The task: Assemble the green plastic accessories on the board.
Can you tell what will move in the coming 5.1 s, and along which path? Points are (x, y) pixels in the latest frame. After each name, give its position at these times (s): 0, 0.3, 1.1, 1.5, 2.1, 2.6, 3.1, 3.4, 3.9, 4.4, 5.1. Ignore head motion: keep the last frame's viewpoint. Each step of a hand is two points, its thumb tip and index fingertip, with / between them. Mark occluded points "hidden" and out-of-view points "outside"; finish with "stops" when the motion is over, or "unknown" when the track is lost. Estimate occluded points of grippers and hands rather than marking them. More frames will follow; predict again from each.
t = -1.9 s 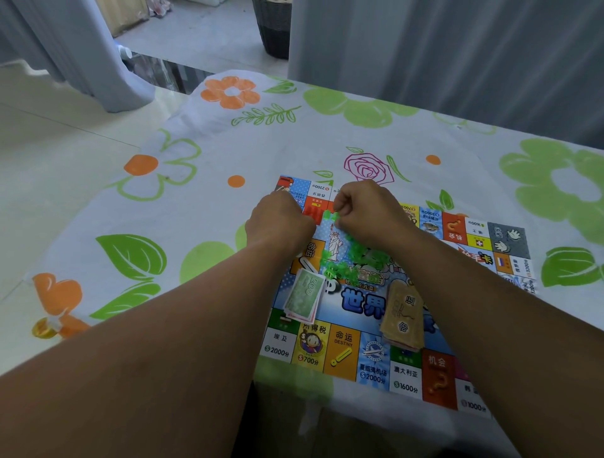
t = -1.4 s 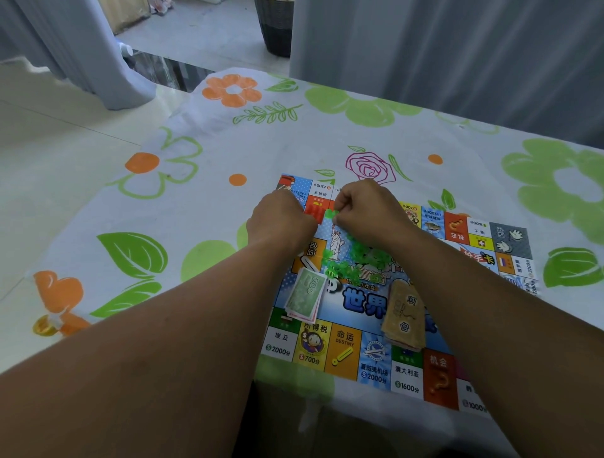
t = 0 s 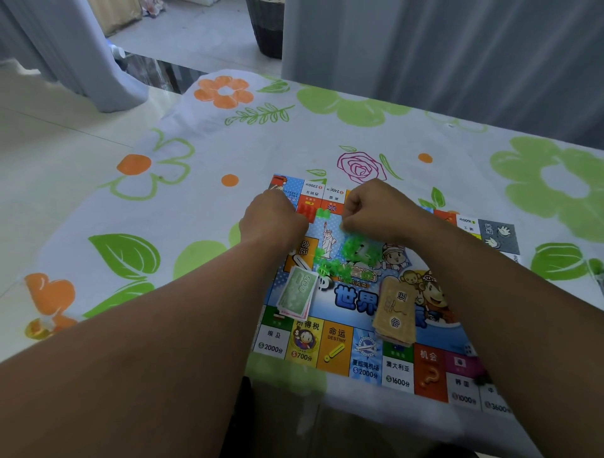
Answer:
small green plastic house: (343, 228) (342, 214) (342, 212) (344, 215) (342, 214) (350, 215) (332, 215) stops
small green plastic house: hidden hidden hidden hidden hidden hidden hidden hidden (345, 238) (349, 220) (340, 217)
right hand: (348, 224)/(352, 225) (348, 214)/(345, 213) (350, 211)/(341, 209) (353, 216)/(346, 218) (352, 210)/(341, 211) (358, 211)/(350, 211) (337, 215)/(335, 213) (337, 215)/(336, 212) (340, 234)/(351, 230) (347, 223)/(347, 216) (339, 219)/(344, 217)

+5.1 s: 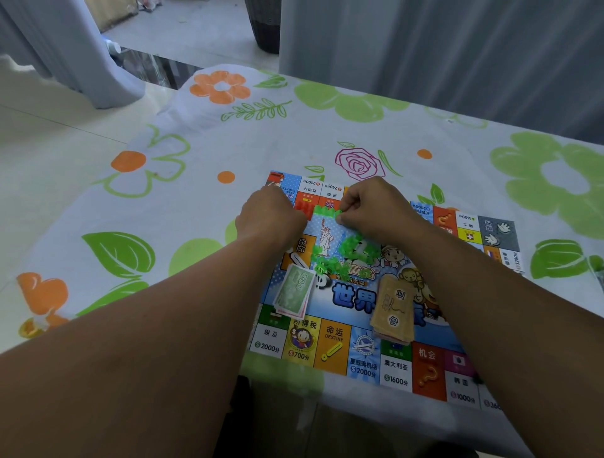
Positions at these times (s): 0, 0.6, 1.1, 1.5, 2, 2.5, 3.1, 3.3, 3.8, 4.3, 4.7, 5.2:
small green plastic house: hidden hidden hidden (334, 246) (365, 217) (362, 220) (355, 221) (355, 222) (345, 216) stops
right hand: (337, 216)/(342, 214) (338, 214)/(340, 210) (311, 255)/(323, 242) (337, 241)/(343, 237) (364, 214)/(365, 217) (360, 217)/(365, 223) (363, 216)/(369, 217) (356, 227)/(355, 220) (347, 219)/(350, 215) (367, 208)/(369, 212) (368, 220)/(363, 214) (366, 228)/(359, 215)

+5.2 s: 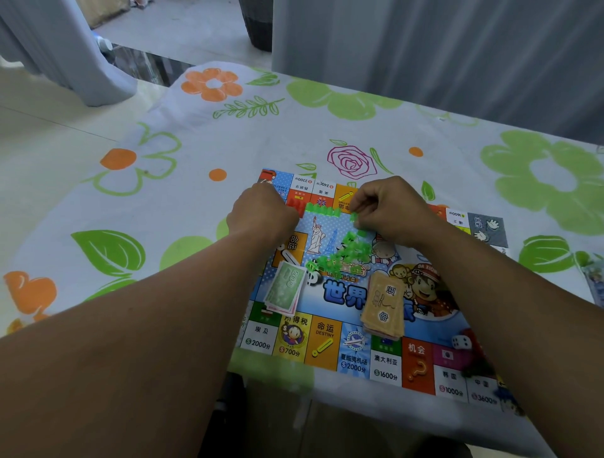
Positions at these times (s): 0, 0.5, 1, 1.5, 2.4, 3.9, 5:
small green plastic house: (354, 217) (348, 217) (342, 214) stops
small green plastic house: hidden hidden hidden hidden (363, 225) (351, 217) (349, 217)
right hand: (358, 225)/(350, 212) (353, 221)/(344, 207) (346, 220)/(337, 202) (345, 221)/(337, 201) (366, 229)/(363, 224) (362, 215)/(355, 209) (362, 227)/(361, 221)

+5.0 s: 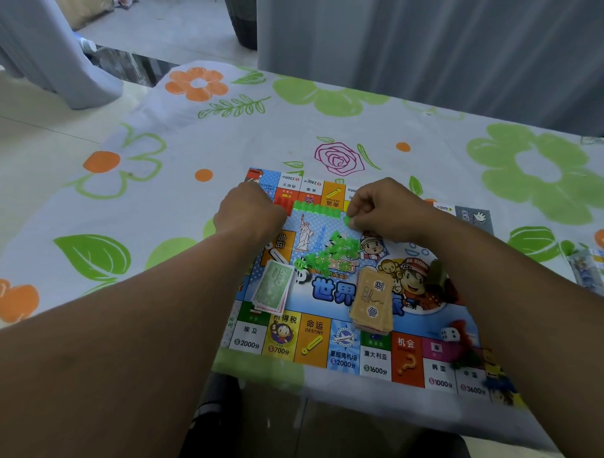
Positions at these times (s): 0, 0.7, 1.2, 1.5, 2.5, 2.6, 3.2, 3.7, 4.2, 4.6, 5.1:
small green plastic house: hidden hidden (354, 241) (363, 231) (350, 217) stops
small green plastic house: hidden hidden hidden hidden hidden hidden hidden (347, 246) (360, 214) (355, 217) (356, 217)
right hand: (350, 223)/(349, 217) (348, 217)/(350, 212) (355, 240)/(358, 238) (365, 229)/(365, 229) (353, 219)/(350, 211) (355, 219)/(350, 210) (356, 222)/(353, 208) (346, 246)/(345, 238) (362, 216)/(361, 212) (355, 220)/(354, 212) (356, 222)/(351, 210)

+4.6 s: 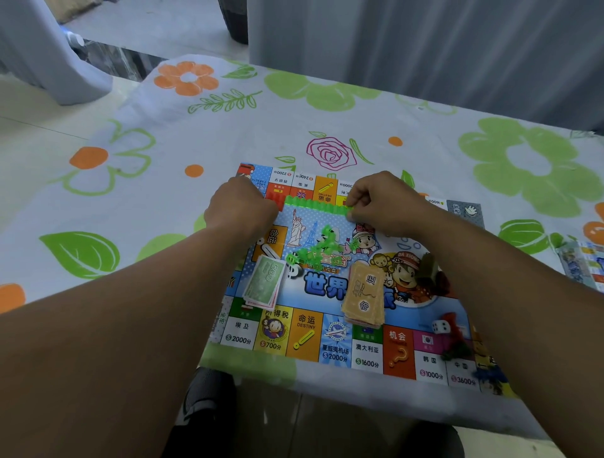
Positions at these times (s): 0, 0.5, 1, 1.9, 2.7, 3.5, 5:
small green plastic house: hidden hidden hidden hidden hidden (322, 237) (295, 217)
right hand: (347, 215)/(346, 207) (348, 217)/(343, 205) (345, 218)/(345, 206) (366, 221)/(365, 216) (357, 213)/(356, 211) (319, 231)/(330, 228) (297, 215)/(306, 215)

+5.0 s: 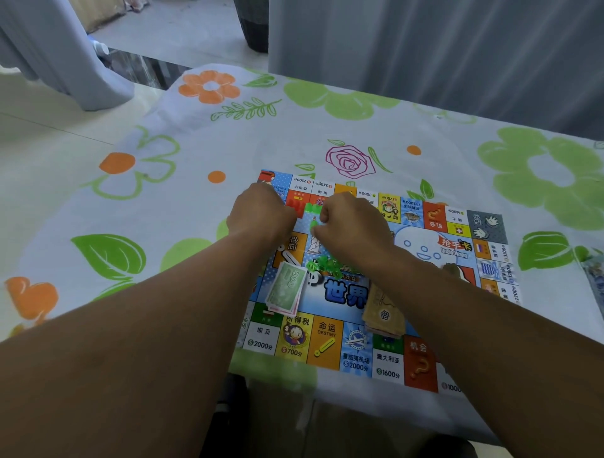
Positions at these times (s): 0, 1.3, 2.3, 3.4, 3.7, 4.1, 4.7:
small green plastic house: (314, 225) (306, 214) stops
small green plastic house: hidden hidden (338, 235) (331, 234) (329, 234) (316, 221) (312, 216)
left hand: (282, 209)/(281, 205) (279, 209)/(279, 204) (282, 210)/(278, 204) (305, 216)/(283, 211) stops
right hand: (316, 222)/(325, 223) (310, 213)/(316, 218) (341, 229)/(339, 230) (334, 224)/(338, 234) (338, 235)/(328, 227) (322, 219)/(319, 213) (320, 214)/(316, 209)

